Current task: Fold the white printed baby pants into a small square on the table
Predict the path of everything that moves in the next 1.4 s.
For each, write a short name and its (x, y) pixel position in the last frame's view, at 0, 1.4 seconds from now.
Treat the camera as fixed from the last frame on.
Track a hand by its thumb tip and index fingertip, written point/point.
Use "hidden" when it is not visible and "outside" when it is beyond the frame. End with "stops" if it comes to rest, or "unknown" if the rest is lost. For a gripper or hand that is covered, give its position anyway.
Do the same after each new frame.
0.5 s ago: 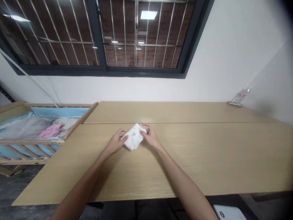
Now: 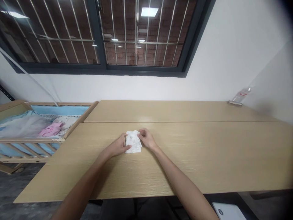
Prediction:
left hand: (130, 146)/(129, 136) (141, 162)/(138, 149)
right hand: (138, 134)/(140, 131) (132, 137)/(129, 131)

